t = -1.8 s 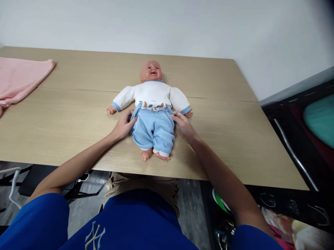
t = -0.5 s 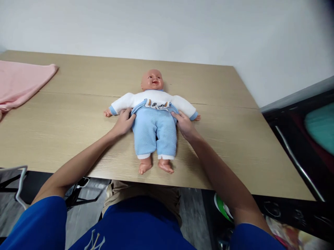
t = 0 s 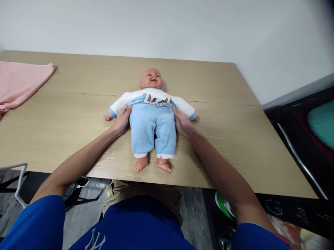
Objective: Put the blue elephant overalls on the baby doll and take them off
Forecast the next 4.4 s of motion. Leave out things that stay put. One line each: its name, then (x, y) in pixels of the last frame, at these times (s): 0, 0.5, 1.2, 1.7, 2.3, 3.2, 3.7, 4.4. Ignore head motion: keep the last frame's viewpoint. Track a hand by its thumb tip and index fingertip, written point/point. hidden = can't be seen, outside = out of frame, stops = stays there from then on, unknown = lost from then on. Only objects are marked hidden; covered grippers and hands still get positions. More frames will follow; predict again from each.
blue elephant overalls: (153, 125) (151, 127) (151, 126) (152, 127) (151, 129) (151, 130) (149, 132) (145, 128)
right hand: (171, 106)/(165, 103) (169, 115)/(167, 116) (173, 106)/(169, 109) (178, 109)/(181, 104) (127, 103)/(117, 101) (133, 95)/(123, 90) (134, 107)/(135, 104) (132, 95)/(136, 99)

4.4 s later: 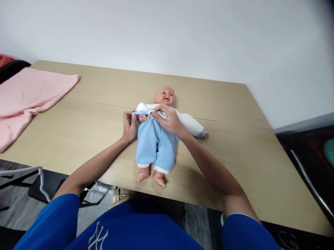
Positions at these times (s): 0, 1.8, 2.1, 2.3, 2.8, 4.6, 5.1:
right hand: (151, 112)/(152, 114) (164, 104)/(166, 108) (164, 104)/(166, 108) (162, 109)/(164, 111) (178, 111)/(180, 112) unknown

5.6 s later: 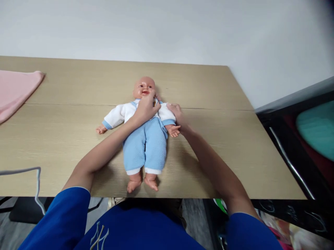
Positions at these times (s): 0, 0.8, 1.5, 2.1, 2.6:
left hand: (157, 104)/(159, 99) (156, 106)/(159, 99) (175, 118)/(175, 102) (170, 104)/(165, 95) (156, 91)/(153, 88)
right hand: (162, 107)/(164, 104) (189, 117)/(192, 112) (187, 110)/(186, 104) (166, 116)/(166, 121) (162, 120)/(160, 117)

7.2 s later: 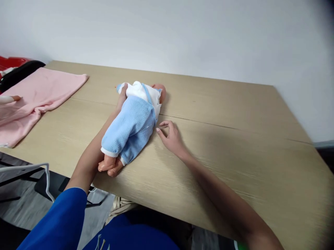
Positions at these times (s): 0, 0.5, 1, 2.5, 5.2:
baby doll in white top: hidden hidden (157, 118) (169, 131) (190, 152)
blue elephant overalls: hidden hidden (151, 134) (164, 144) (188, 182)
right hand: (157, 129)/(160, 126) (176, 141)/(177, 136) (176, 141)/(176, 135) (204, 123)/(192, 121) (238, 153)/(221, 144)

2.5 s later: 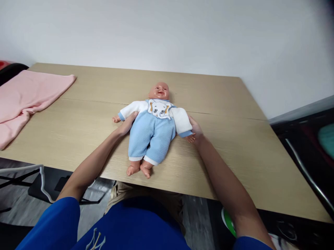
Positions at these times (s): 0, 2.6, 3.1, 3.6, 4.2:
baby doll in white top: (155, 122) (168, 131) outside (134, 222) (135, 220)
blue elephant overalls: (152, 133) (168, 156) outside (162, 206) (165, 211)
right hand: (182, 111)/(173, 110) (201, 127)/(191, 123) outside outside/(132, 229) outside/(140, 229)

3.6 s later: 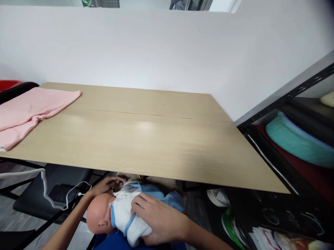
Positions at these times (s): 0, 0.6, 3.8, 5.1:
blue elephant overalls: (159, 196) (161, 198) (156, 209) (156, 209)
left hand: (123, 182)/(125, 181) (130, 231)/(138, 206) unknown
right hand: (141, 244)/(132, 218) (138, 238)/(140, 219) (173, 209)/(173, 214) (171, 206)/(172, 206)

